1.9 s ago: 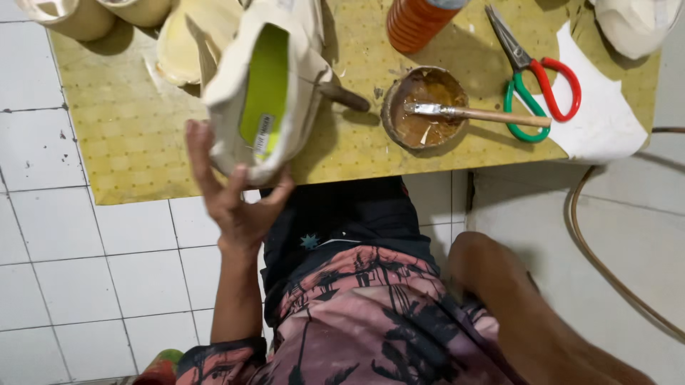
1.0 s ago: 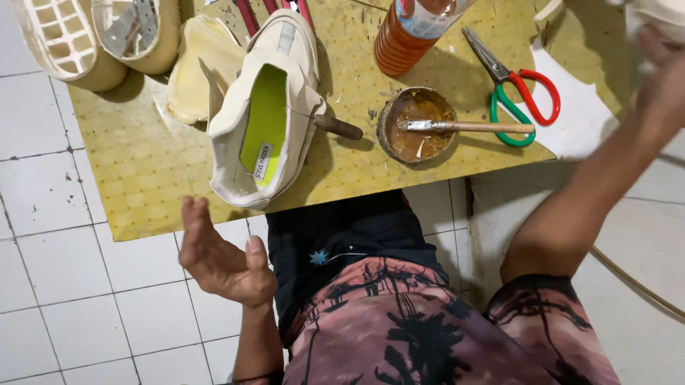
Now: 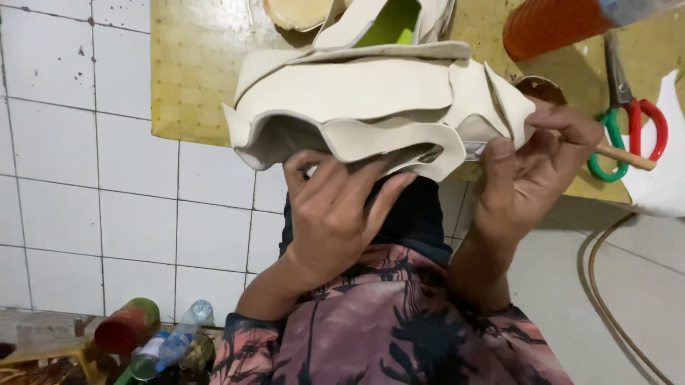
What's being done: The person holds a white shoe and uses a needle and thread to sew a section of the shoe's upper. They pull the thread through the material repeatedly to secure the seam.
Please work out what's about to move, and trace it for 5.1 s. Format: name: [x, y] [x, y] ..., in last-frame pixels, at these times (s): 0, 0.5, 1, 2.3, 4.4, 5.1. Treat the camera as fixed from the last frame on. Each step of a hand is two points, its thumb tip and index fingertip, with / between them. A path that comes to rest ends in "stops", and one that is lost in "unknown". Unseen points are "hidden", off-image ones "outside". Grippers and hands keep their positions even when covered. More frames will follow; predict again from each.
white shoe with lime-green insole: [377, 109] [379, 96] [374, 78] [365, 75] [247, 117] [358, 91]
left hand: [410, 179]/[387, 169] [403, 163]/[397, 160] [405, 158]/[399, 146] [405, 130]/[405, 126] [323, 129]/[349, 109] [406, 133]/[406, 114]
right hand: [505, 145]/[538, 134] [430, 159]/[444, 154] [427, 144]/[442, 146] [432, 132]/[444, 143] [450, 244]/[467, 85] [446, 112]/[437, 131]

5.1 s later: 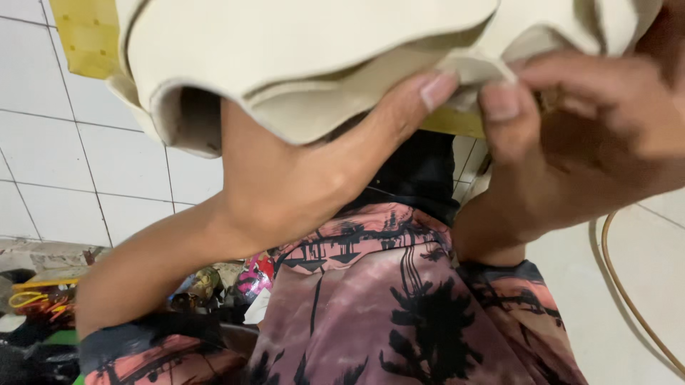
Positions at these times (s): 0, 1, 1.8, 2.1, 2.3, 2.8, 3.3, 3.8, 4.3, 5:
white shoe with lime-green insole: [353, 48] [321, 53] [328, 72] [324, 72] [327, 73] [327, 73] [331, 69] [325, 68] stops
left hand: [433, 114]/[436, 77] [285, 36]/[396, 58] [382, 140]/[440, 114] [392, 143]/[435, 102] [392, 115]/[454, 81] [402, 132]/[441, 94] [400, 94]/[460, 53] [393, 89]/[442, 41] [426, 112]/[460, 65] [442, 79]/[414, 88]
right hand: [507, 80]/[480, 102] [530, 1]/[550, 50] [489, 73]/[517, 66] [491, 74]/[488, 63] [491, 76]/[500, 65] [489, 72]/[494, 67] [488, 75]/[519, 59] [481, 70]/[505, 69] [486, 59]/[526, 68] [481, 57]/[510, 65]

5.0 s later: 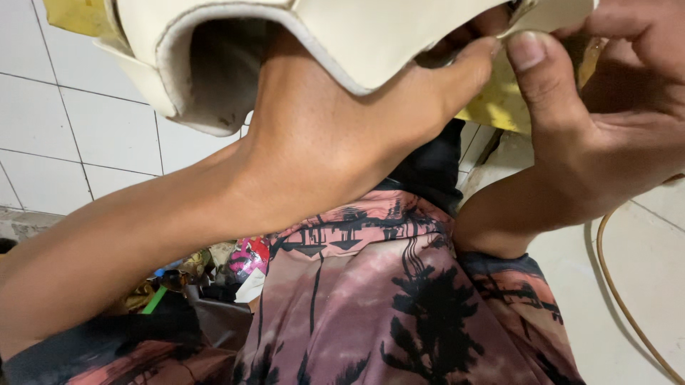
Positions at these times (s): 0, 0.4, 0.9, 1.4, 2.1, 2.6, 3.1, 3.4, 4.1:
white shoe with lime-green insole: [353, 24] [354, 22] [364, 11] [368, 13] [398, 21] [459, 25] [418, 14] [402, 11] [402, 12]
left hand: [501, 45]/[462, 55] [484, 52]/[471, 23] [470, 69]/[439, 68] [480, 66]/[466, 43] [413, 162]/[383, 86] [471, 50]/[442, 84] [484, 44]/outside [493, 93]/[455, 84] [529, 132]/[515, 58]
right hand: [534, 26]/[568, 36] [534, 29]/[570, 40] [478, 99]/[552, 62] [533, 57]/[557, 61] [484, 160]/[489, 150] [444, 170]/[444, 162] [496, 133]/[492, 129] [503, 122]/[505, 117] [502, 126]/[504, 119]

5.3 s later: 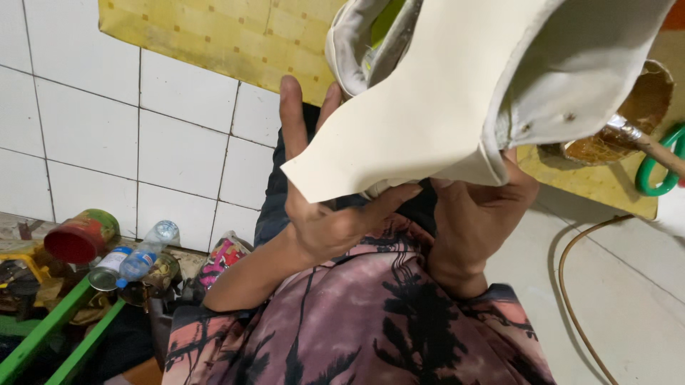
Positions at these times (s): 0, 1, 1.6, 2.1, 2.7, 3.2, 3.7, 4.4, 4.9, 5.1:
white shoe with lime-green insole: [471, 80] [464, 72] [466, 72] [473, 66] [478, 68] [479, 69] [476, 70] [472, 73] [477, 75] [478, 72]
left hand: [413, 199]/[289, 102] [424, 179]/[426, 168] [423, 178]/[423, 176] [425, 173]/[425, 169] [422, 178]/[416, 186] [429, 179]/[410, 179] [428, 174]/[418, 167] [414, 166]/[408, 163] [420, 169]/[375, 123] [411, 170]/[401, 158]
right hand: [436, 167]/[451, 175] [447, 181]/[445, 182] [446, 178]/[446, 188] [467, 162]/[475, 175] [446, 176]/[457, 132] [442, 171]/[454, 166] [449, 171]/[453, 153] [450, 138]/[476, 121] [459, 175]/[459, 171] [483, 138]/[470, 157]

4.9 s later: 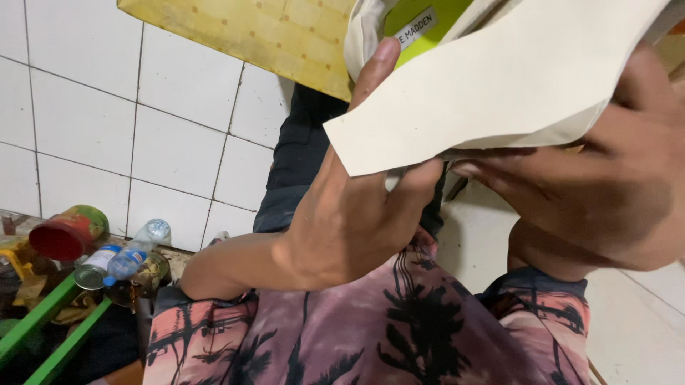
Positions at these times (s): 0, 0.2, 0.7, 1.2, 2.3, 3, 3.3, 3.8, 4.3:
white shoe with lime-green insole: [492, 64] [493, 61] [499, 65] [499, 61] [438, 72] [419, 68] [411, 75] [426, 78] [414, 74]
left hand: [435, 154]/[398, 102] [427, 154]/[420, 139] [427, 158]/[434, 144] [427, 154]/[440, 132] [432, 162]/[429, 162] [297, 214]/[284, 192] [441, 148]/[430, 154] [475, 142]/[495, 73] [464, 132]/[472, 89]
right hand: [468, 165]/[469, 160] [493, 129]/[480, 147] [470, 155]/[457, 155] [475, 176]/[469, 157] [411, 200]/[471, 168] [495, 188]/[580, 131] [549, 174]/[515, 176] [564, 173]/[618, 104] [555, 164]/[615, 95]

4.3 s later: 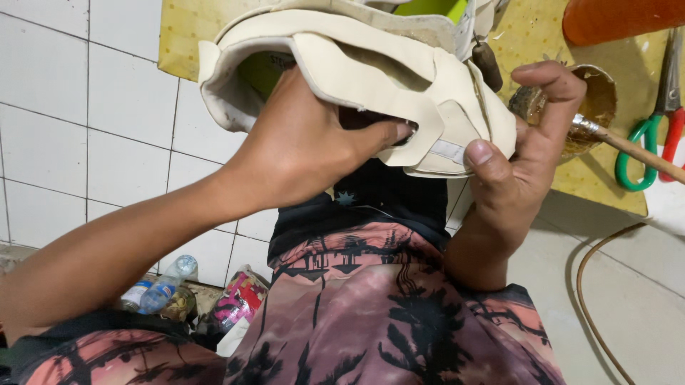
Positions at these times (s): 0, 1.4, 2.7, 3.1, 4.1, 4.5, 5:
white shoe with lime-green insole: [362, 88] [375, 92] [369, 100] [370, 97] [374, 97] [378, 100] [380, 97]
left hand: [409, 129]/[411, 95] [406, 113]/[409, 125] [385, 110]/[407, 100] [392, 172]/[400, 142] [404, 153]/[398, 130] [406, 157]/[402, 132] [381, 166]/[411, 142]
right hand: [480, 145]/[522, 87] [439, 120]/[436, 124] [439, 121]/[446, 122] [439, 128]/[444, 126] [426, 154]/[432, 145] [423, 146]/[427, 150] [427, 147]/[428, 151]

